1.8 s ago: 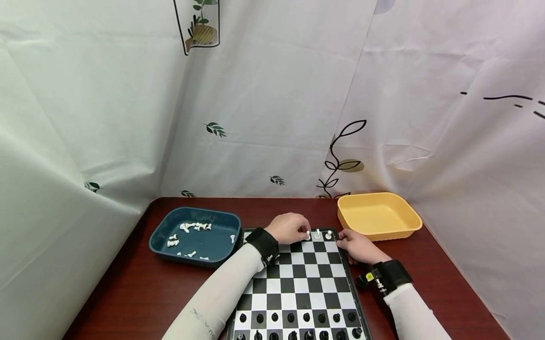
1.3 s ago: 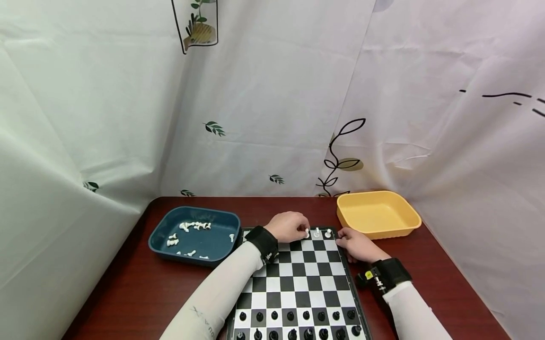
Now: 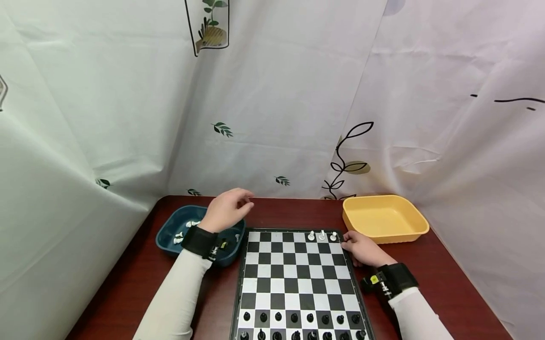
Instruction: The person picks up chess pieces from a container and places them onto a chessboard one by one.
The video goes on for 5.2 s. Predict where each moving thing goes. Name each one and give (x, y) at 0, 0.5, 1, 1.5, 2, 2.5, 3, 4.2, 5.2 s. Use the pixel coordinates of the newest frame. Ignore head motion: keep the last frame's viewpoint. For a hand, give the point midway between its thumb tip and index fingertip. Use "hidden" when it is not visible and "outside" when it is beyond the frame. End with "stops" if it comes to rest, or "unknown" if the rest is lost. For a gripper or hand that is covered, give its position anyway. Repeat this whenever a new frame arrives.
left hand: (254, 202) (224, 207) (206, 215) (203, 224) (198, 228) (194, 229) (193, 229) (190, 222) (219, 205)

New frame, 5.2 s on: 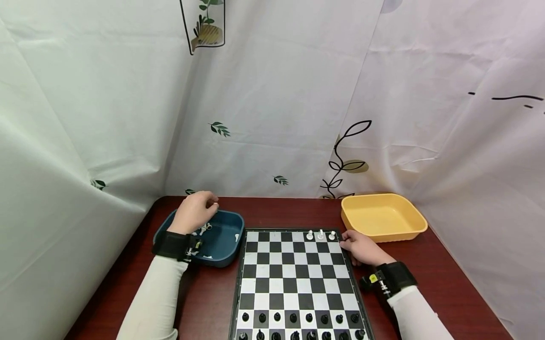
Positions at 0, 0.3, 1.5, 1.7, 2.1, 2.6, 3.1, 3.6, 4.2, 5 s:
white chess rook: (214, 205) (232, 210) (254, 229) (254, 231) stops
left hand: (216, 206) (234, 210) (257, 229) (255, 231) (253, 233) (253, 235) (257, 228) (233, 208) (235, 231) (235, 239)

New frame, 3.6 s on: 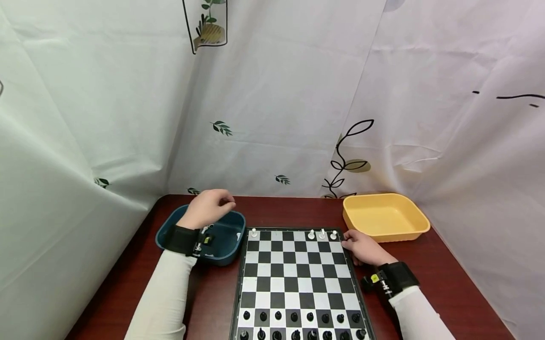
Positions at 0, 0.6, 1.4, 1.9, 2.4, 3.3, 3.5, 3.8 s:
white chess pawn: (238, 235) (238, 235) (238, 235) (238, 234) (235, 231) (230, 216) (231, 209) (237, 204)
left hand: (234, 207) (236, 230) (237, 238) (237, 238) (234, 235) (231, 217) (234, 211) (239, 205)

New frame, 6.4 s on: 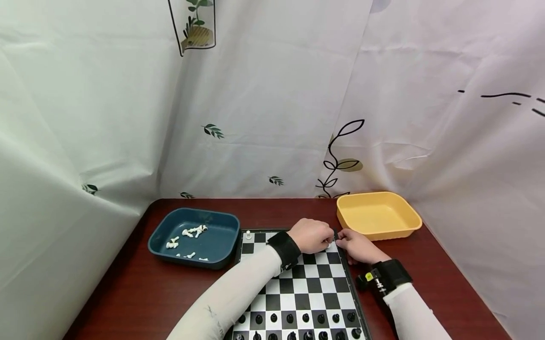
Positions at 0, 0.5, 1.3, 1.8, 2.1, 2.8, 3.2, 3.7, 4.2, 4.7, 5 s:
left hand: (331, 246) (333, 246) (334, 246) (325, 234) (303, 221) (241, 207) (207, 211) (189, 224) (192, 232) (196, 237) (192, 240)

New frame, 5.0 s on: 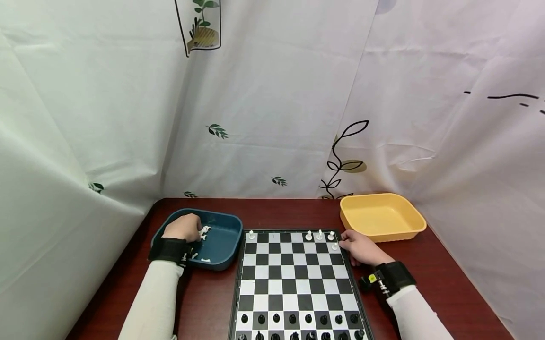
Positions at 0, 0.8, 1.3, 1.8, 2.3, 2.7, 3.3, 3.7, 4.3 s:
white chess queen: hidden hidden (201, 228) (202, 225) (204, 217) (208, 214) (220, 212) (234, 212) (257, 215)
left hand: (196, 240) (189, 233) (195, 232) (197, 229) (205, 222) (210, 220) (223, 217) (238, 218) (260, 221)

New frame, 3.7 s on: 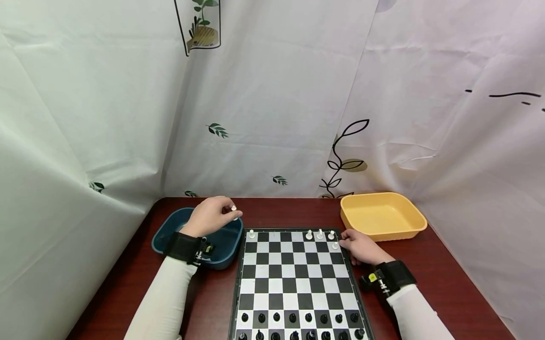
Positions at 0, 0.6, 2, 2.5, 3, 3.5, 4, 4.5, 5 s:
white chess queen: (234, 212) (257, 214) (292, 230) (298, 233) stops
left hand: (238, 218) (261, 220) (296, 236) (302, 239) (302, 239) (301, 237) (259, 216) (217, 208) (200, 216)

